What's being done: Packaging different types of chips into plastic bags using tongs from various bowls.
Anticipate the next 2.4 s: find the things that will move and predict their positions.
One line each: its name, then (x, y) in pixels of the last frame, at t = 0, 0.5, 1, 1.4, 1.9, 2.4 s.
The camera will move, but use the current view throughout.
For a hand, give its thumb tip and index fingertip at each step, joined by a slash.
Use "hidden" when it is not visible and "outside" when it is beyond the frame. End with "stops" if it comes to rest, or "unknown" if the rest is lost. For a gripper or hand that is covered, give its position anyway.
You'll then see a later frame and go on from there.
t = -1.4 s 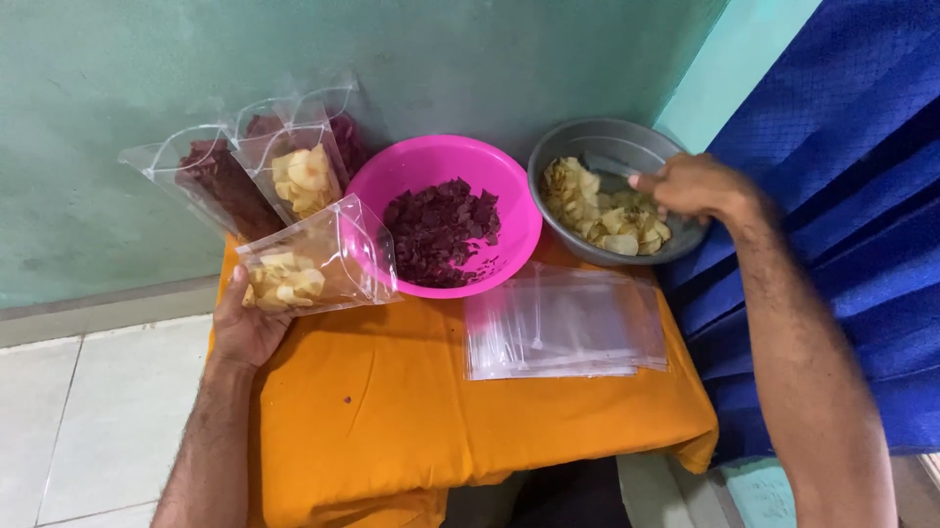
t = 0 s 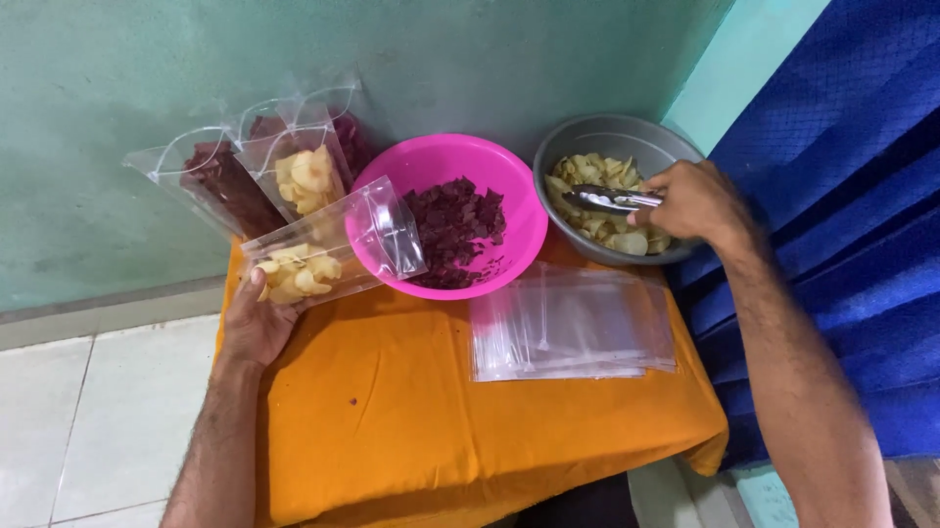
clear plastic bag of yellow chips: (329, 249) (333, 252) (344, 266) (363, 280) (370, 291) (326, 247)
metal tongs: (623, 199) (631, 180) (475, 253) (404, 274) (407, 295) (488, 197)
left hand: (257, 266)/(277, 242) (269, 271)/(298, 246) (281, 275)/(288, 242) (300, 284)/(301, 251) (298, 283)/(306, 249) (252, 272)/(278, 242)
right hand: (655, 215)/(635, 191) (633, 204)/(650, 176) (496, 270)/(488, 242) (433, 293)/(415, 271) (427, 313)/(415, 295) (512, 233)/(519, 177)

